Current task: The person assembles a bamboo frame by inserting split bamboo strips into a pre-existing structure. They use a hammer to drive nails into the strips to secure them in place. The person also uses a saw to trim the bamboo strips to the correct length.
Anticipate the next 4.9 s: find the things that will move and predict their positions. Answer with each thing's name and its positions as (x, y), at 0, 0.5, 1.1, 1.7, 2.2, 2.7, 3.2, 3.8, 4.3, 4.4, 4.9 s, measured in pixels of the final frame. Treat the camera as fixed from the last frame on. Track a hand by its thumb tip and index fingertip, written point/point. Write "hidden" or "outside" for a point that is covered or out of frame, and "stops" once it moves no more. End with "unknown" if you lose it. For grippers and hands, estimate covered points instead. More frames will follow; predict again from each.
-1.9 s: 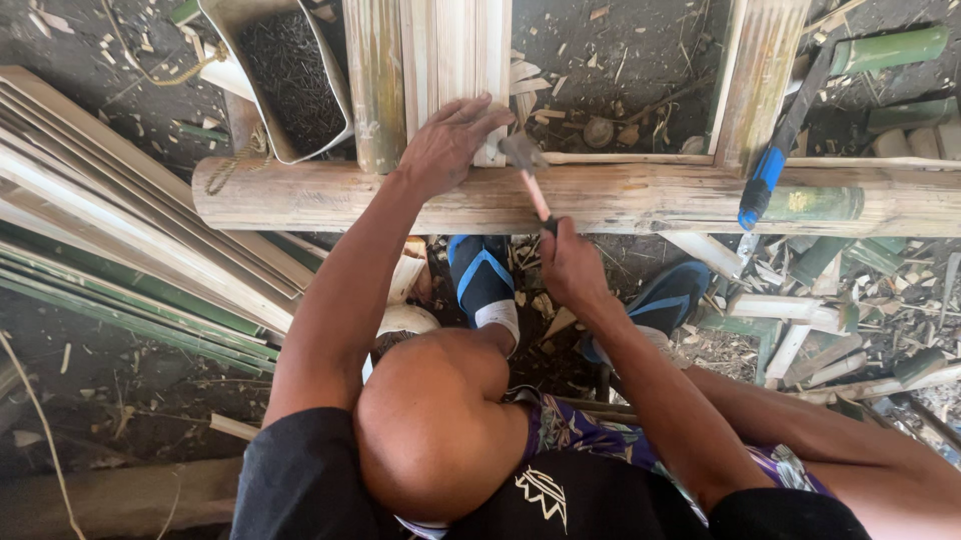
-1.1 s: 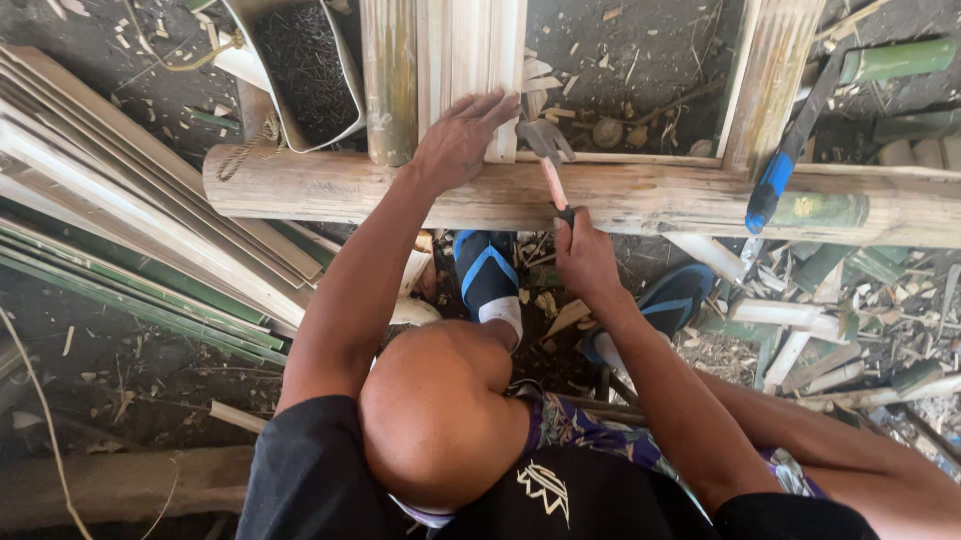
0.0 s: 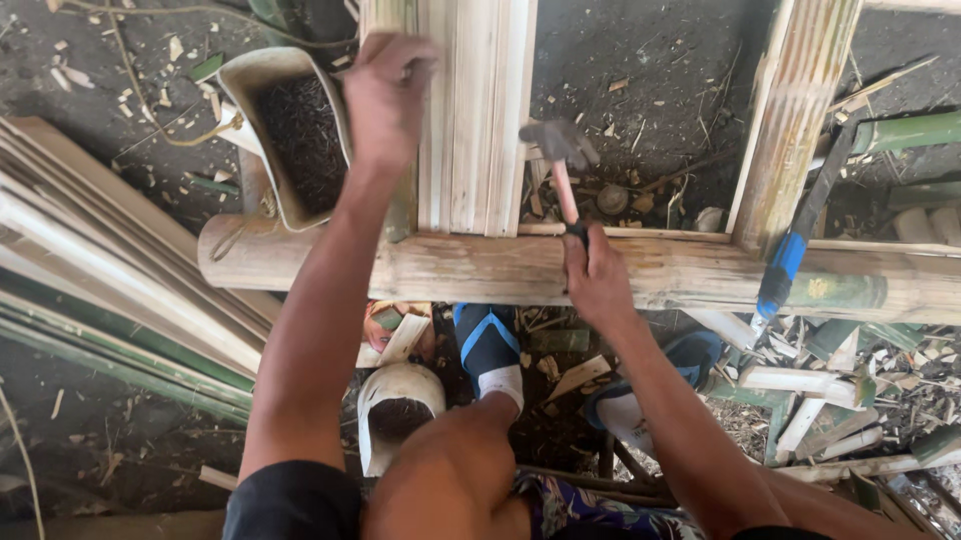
claw hammer with black grip: (568, 202) (603, 56) (621, 54) (590, 37) (550, 94) (449, 216) (452, 221) stops
pale split bamboo strip: hidden hidden hidden hidden hidden hidden hidden (165, 306) (161, 309) (174, 286) (213, 255)
narrow olive-brown bamboo strip: hidden hidden hidden hidden hidden hidden (220, 286) (207, 317) hidden hidden hidden
left hand: (421, 59)/(431, 53) outside (539, 128)/(504, 46) (531, 122)/(503, 47) (521, 159)/(489, 98) (235, 349)/(228, 341) (266, 362)/(257, 347) (198, 388)/(241, 361) (225, 380)/(210, 366) (255, 363)/(234, 354) (249, 369)/(237, 356)
right hand: (571, 241)/(576, 239) (600, 92)/(598, 90) (605, 88)/(592, 85) (587, 74)/(581, 82) (551, 133)/(551, 145) (454, 255)/(466, 225) (457, 264)/(472, 233) (463, 261)/(475, 233) (465, 270)/(475, 238) stops

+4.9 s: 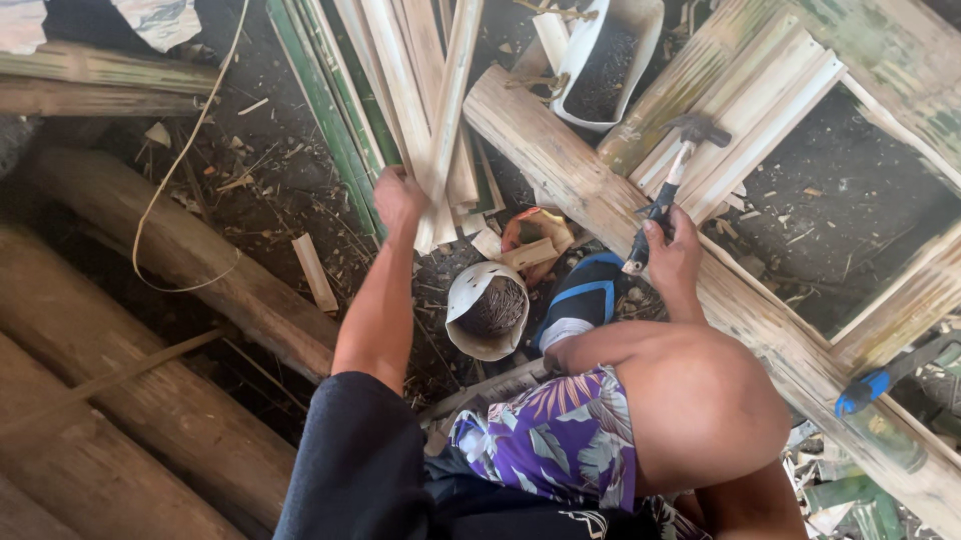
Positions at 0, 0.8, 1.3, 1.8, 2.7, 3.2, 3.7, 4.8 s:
hand saw with blue handle: (902, 369) (902, 369) (902, 369) (902, 369) (902, 369) (902, 369) (902, 369) (871, 425)
pale split bamboo strip: (455, 90) (541, 41) (723, 205) (729, 218) (733, 217) (741, 206) (751, 214) (789, 395)
left hand: (409, 186)/(403, 172) (504, 141)/(507, 82) (730, 169)/(748, 194) (735, 203)/(745, 227) (701, 235)/(745, 235) (694, 238)/(741, 238) (722, 248)/(757, 223) (834, 434)/(796, 402)
right hand: (648, 224)/(668, 206) (756, 234)/(753, 216) (676, 336)/(671, 331) (656, 299)/(655, 293) (662, 295)/(659, 291) (660, 294)/(656, 290) (695, 321)/(693, 316) (815, 476)/(849, 478)

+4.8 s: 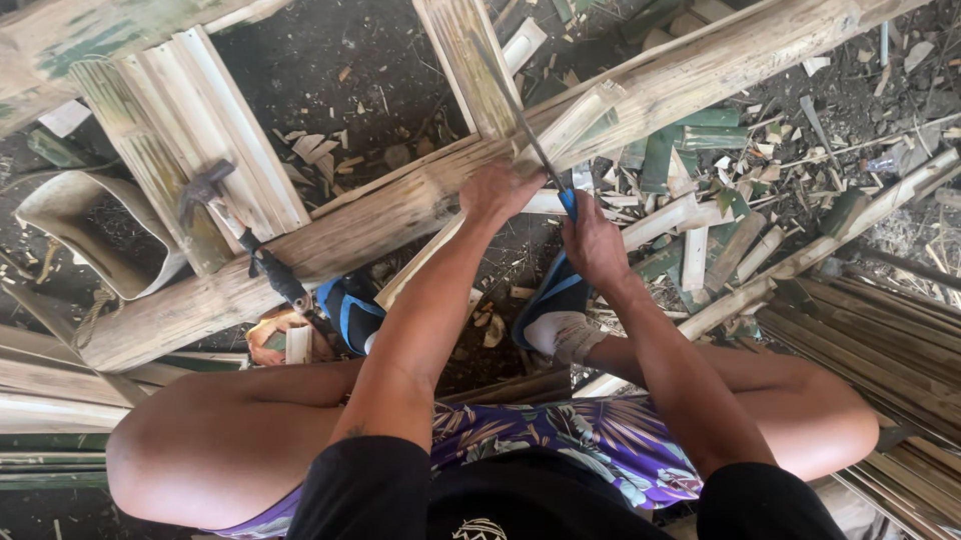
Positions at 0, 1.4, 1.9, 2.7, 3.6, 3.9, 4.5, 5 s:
claw hammer with black grip: (243, 235) (243, 235) (243, 235) (243, 235) (243, 235) (243, 235) (336, 216) (395, 231)
hand saw with blue handle: (538, 147) (553, 107) (561, 128) (567, 94) stops
pale split bamboo strip: (503, 192) (555, 180) (553, 160) (296, 159) (234, 145) stops
left hand: (545, 176)/(519, 183) (530, 264)/(534, 247) (519, 267)/(529, 250) (295, 174)/(309, 109) (179, 259)/(175, 256) (165, 256)/(161, 249) (115, 237)/(111, 232) (307, 202)/(311, 207)
right hand: (566, 220)/(577, 192) (581, 172)/(598, 152) (579, 182)/(601, 167) (407, 186)/(412, 170) (309, 172)/(319, 165) (305, 173)/(314, 156) (352, 242)/(342, 219) (403, 256)/(405, 242)

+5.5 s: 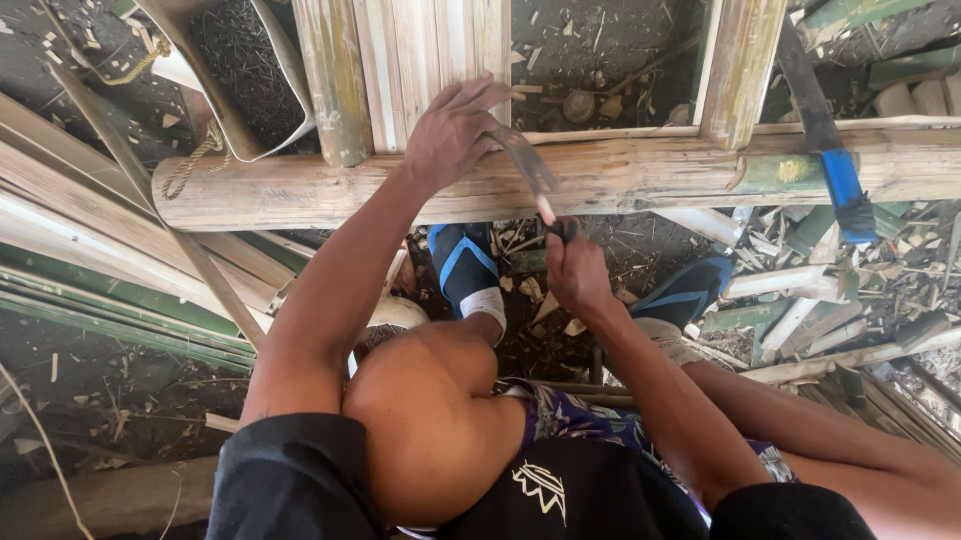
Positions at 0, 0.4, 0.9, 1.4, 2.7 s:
claw hammer with black grip: (547, 210) (553, 202) (567, 205) (555, 197) (555, 202)
left hand: (493, 148)/(500, 142) (485, 144)/(504, 131) (469, 125)/(505, 92) (342, 62)/(349, 45) (274, 93)/(277, 83)
right hand: (555, 234)/(552, 240) (560, 228)/(560, 236) (570, 233)/(558, 227) (554, 224)/(564, 231) (554, 226)/(562, 210)

